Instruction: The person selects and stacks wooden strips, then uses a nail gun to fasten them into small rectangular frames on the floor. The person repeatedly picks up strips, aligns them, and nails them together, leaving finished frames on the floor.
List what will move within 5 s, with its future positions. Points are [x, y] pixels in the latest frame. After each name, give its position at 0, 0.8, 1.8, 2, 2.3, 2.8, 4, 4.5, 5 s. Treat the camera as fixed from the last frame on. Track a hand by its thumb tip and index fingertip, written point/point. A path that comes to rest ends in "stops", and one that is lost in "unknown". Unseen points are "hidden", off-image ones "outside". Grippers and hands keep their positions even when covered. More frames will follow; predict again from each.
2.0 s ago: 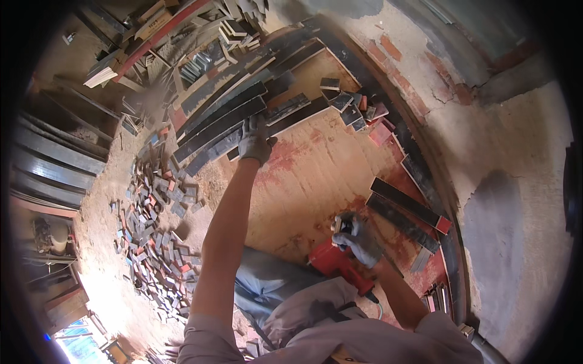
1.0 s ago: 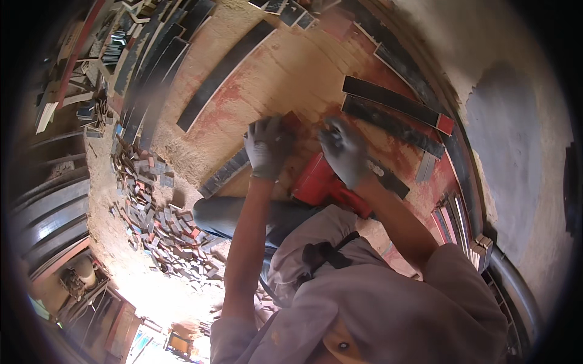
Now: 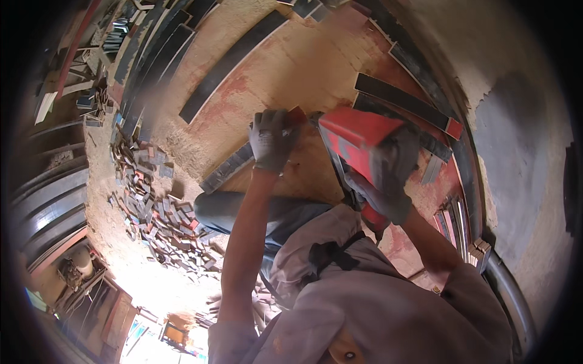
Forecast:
red nail gun: [364, 150] [352, 149] [326, 183] [326, 183] [326, 183] [326, 183] [370, 165] [363, 164] [355, 125]
black wooden strip: [230, 62] [230, 62] [230, 62] [221, 67] [247, 130] [241, 138] [254, 132] [260, 125] [242, 136]
small reddish wooden block: [352, 16] [352, 16] [359, 18] [330, 47] [296, 83] [286, 95] [293, 99] [294, 97] [291, 103]
left hand: [296, 128]/[287, 115] [291, 127]/[280, 109] [218, 116]/[190, 94] [231, 85]/[214, 65] [247, 147]/[234, 127] [291, 111]/[274, 88] [293, 111]/[280, 92] [293, 112]/[281, 92] [296, 111]/[284, 93]
right hand: [346, 183]/[352, 162] [344, 167]/[344, 146] [355, 30]/[359, 14] [333, 53]/[338, 45] [295, 94]/[303, 74] [326, 145]/[334, 130] [382, 186]/[364, 165] [349, 212]/[349, 187] [339, 154]/[338, 135]

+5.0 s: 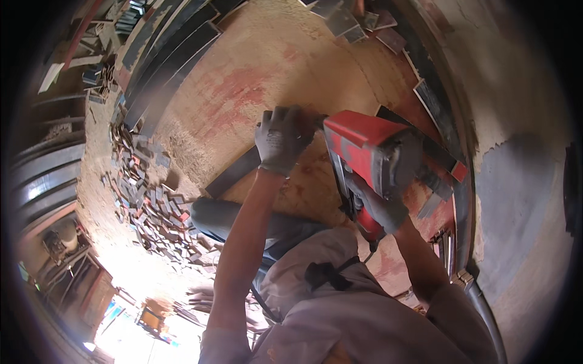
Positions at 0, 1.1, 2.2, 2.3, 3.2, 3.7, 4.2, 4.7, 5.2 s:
red nail gun: [369, 159] [336, 213] [326, 209] [326, 209] [319, 197] [340, 207] [345, 167] [342, 169] [315, 216]
black wooden strip: [255, 157] [264, 161] [408, 154] stops
small reddish wooden block: [307, 123] [314, 109] [447, 173] stops
black wooden strip: hidden hidden [217, 91] [239, 125] [244, 157] [244, 158] [245, 155] [245, 153] [245, 167]
small maroon wooden block: hidden hidden [366, 112] [341, 124] [295, 128] [294, 127] [297, 127] stops
left hand: [310, 130]/[302, 110] [253, 181]/[240, 163] [210, 107]/[207, 84] [236, 136]/[234, 115] [298, 138]/[286, 117] [296, 137]/[287, 121] [299, 136]/[292, 120] [274, 154]/[251, 123] [260, 169]/[246, 151]
right hand: [347, 182]/[348, 162] [329, 225]/[342, 196] [372, 121]/[376, 109] [354, 135]/[353, 122] [319, 224]/[339, 188] [329, 235]/[353, 187] [333, 182]/[332, 181] [339, 182]/[343, 181] [317, 228]/[332, 199]

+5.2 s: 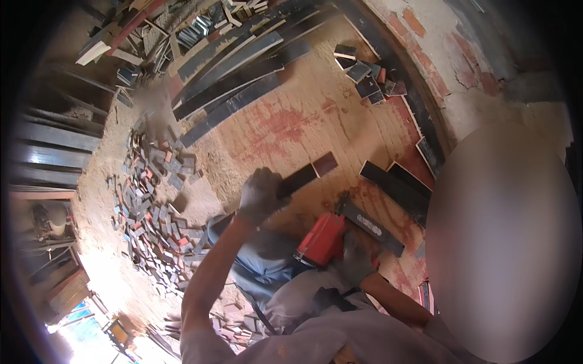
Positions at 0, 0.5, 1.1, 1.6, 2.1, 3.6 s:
red nail gun: [332, 238] [338, 238] [338, 238] [338, 238] [333, 236] [355, 205]
dark gray wooden strip: [227, 108] [227, 108] [245, 134] [272, 190] [275, 190] [269, 192]
small black wooden block: hidden [387, 91] [379, 134] [313, 174] stops
left hand: [285, 198]/[277, 180] [200, 214]/[181, 196] [244, 150]/[238, 138] [298, 194]/[284, 162] [310, 183]/[304, 167] [313, 183]/[308, 168]
right hand: [328, 256]/[343, 231] [385, 94]/[387, 84] [380, 145]/[387, 129] [322, 182]/[318, 165] [330, 259]/[352, 227] [343, 230]/[345, 226]

